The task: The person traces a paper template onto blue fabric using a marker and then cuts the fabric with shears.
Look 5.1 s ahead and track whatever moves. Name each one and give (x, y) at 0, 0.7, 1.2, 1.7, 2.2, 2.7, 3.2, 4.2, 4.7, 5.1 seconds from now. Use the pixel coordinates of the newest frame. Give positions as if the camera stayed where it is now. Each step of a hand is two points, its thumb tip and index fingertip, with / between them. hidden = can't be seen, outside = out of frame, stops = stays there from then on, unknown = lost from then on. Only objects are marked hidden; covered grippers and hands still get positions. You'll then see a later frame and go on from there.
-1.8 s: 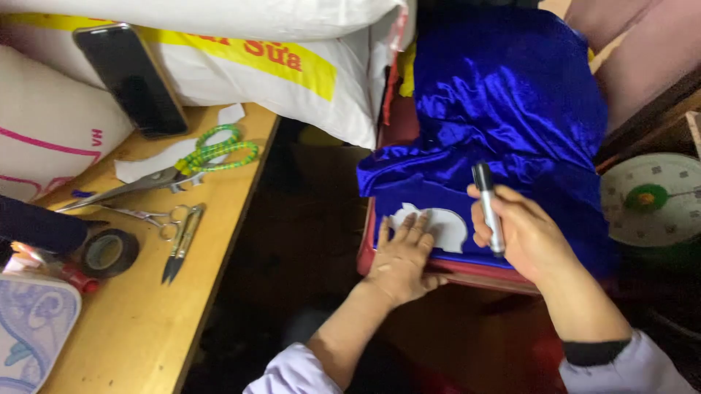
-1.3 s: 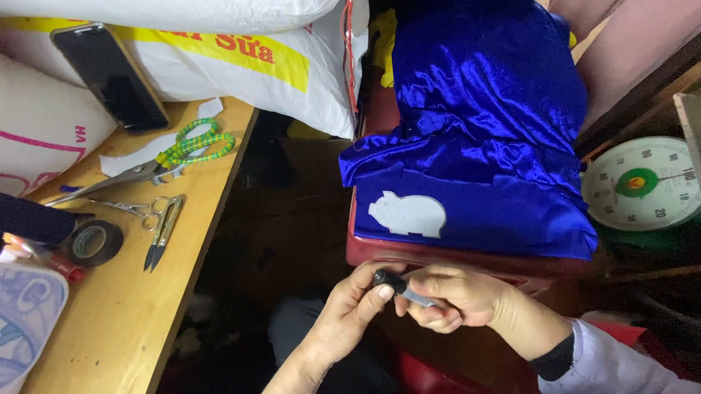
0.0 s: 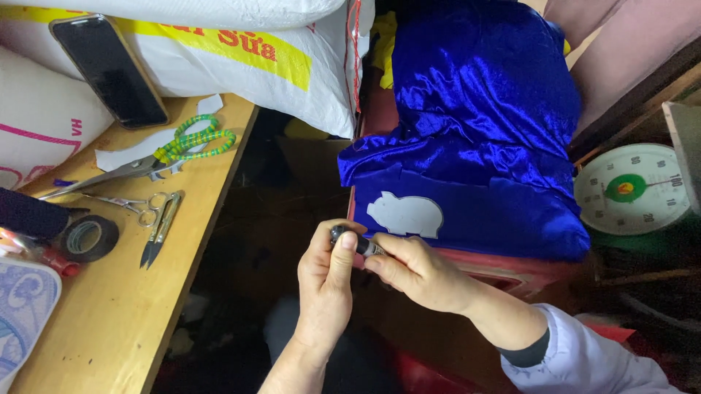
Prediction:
silver and black marker: (369, 247) (372, 248) (388, 220) (445, 197) (479, 174) (484, 179) (480, 180) (456, 188) stops
black marker cap: (344, 236) (353, 234) (241, 258) (127, 282) (102, 296) stops
left hand: (349, 235)/(363, 236) (358, 234)/(371, 237) (328, 187)/(343, 192) (140, 271)/(123, 272) (185, 279)/(153, 271) unknown
right hand: (369, 259)/(375, 274) (379, 248)/(377, 273) (383, 228)/(399, 229) (449, 197)/(443, 179) (475, 197)/(472, 160) (481, 185)/(477, 164) (477, 188)/(474, 167) (450, 197)/(446, 178) stops

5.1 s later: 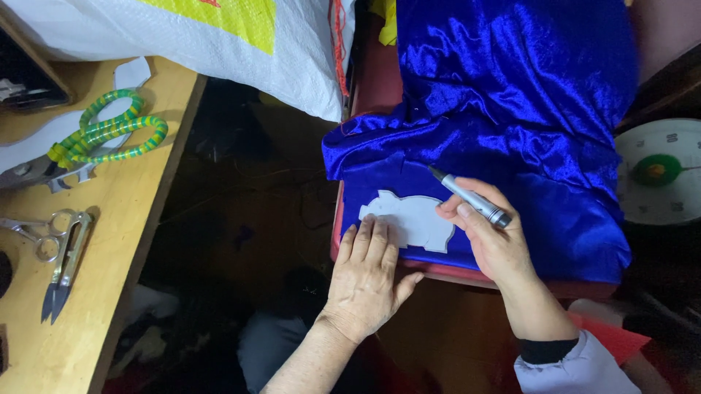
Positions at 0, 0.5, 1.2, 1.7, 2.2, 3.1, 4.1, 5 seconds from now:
silver and black marker: (471, 197) (414, 185) (407, 187) (403, 191) stops
left hand: (423, 275)/(393, 233) (423, 273)/(393, 228) (421, 276)/(390, 225) (421, 278)/(389, 225) (419, 279)/(391, 225) (418, 279)/(390, 229) (413, 284)/(391, 231) (412, 285)/(391, 231)
right hand: (463, 208)/(458, 182) (409, 188)/(401, 181) (387, 194)/(394, 185) (384, 199)/(389, 190) (383, 199)/(388, 190) (386, 197)/(393, 191) (380, 201)/(384, 193) (387, 199)/(392, 193)

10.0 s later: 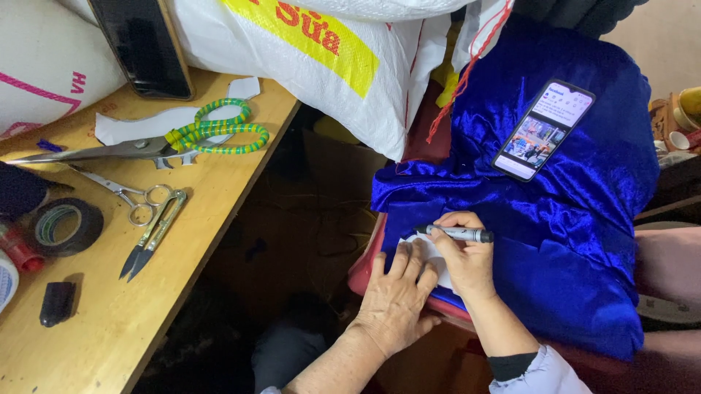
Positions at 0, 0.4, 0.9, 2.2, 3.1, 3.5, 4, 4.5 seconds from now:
silver and black marker: (455, 233) (455, 233) (456, 228) (463, 225) (465, 227) (467, 227) (473, 227) (484, 228)
left hand: (436, 322)/(429, 261) (439, 317)/(432, 251) stops
right hand: (435, 230)/(443, 226) (437, 231)/(445, 228) (437, 226)/(445, 223) (445, 226)/(453, 221) (444, 228)/(451, 223) (447, 227)/(456, 222) (452, 227)/(461, 223) (466, 230)/(475, 224)

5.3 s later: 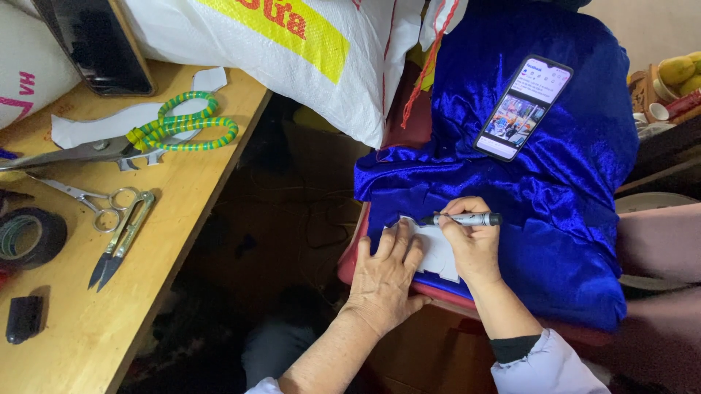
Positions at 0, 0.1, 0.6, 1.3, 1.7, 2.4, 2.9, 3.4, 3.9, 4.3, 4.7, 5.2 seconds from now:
silver and black marker: (462, 219) (459, 219) (460, 219) (464, 220) (468, 220) (480, 223) (482, 223) (483, 224) (489, 223) (485, 223) (486, 223) (491, 225)
left hand: (426, 302)/(418, 234) (425, 302)/(420, 235) (425, 302)/(422, 235) (426, 302)/(423, 234) (439, 306)/(426, 234) (441, 307)/(425, 235) (440, 307)/(425, 234) (434, 313)/(426, 244) (434, 315)/(433, 245) (439, 318)/(434, 244) (441, 318)/(441, 249) (440, 320)/(444, 251)
right hand: (440, 218)/(451, 215) (439, 218)/(449, 214) (441, 219)/(450, 216) (443, 220)/(452, 216) (449, 219)/(458, 216) (459, 221)/(470, 217) (462, 222)/(474, 217) (459, 218)/(472, 218) (468, 215)/(479, 217) (466, 221)/(477, 217) (467, 221)/(478, 218) (472, 222)/(484, 220)

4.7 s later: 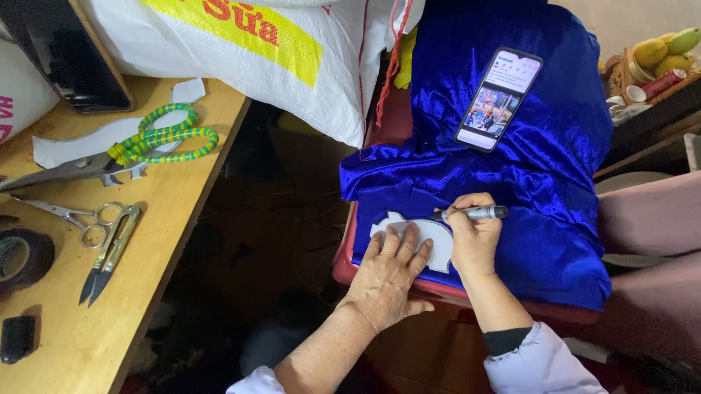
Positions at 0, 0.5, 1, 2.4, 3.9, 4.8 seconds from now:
silver and black marker: (469, 212) (474, 214) (483, 217) (499, 230) (510, 244) (505, 249)
left hand: (433, 308)/(428, 241) (432, 311)/(431, 243) (431, 315)/(436, 249) (431, 318)/(437, 250) (430, 321)/(434, 254) (431, 330)/(437, 259)
right hand: (451, 212)/(461, 209) (456, 213)/(467, 210) (463, 215)/(473, 211) (480, 226)/(491, 223) (485, 239)/(499, 240) (479, 246)/(494, 248)

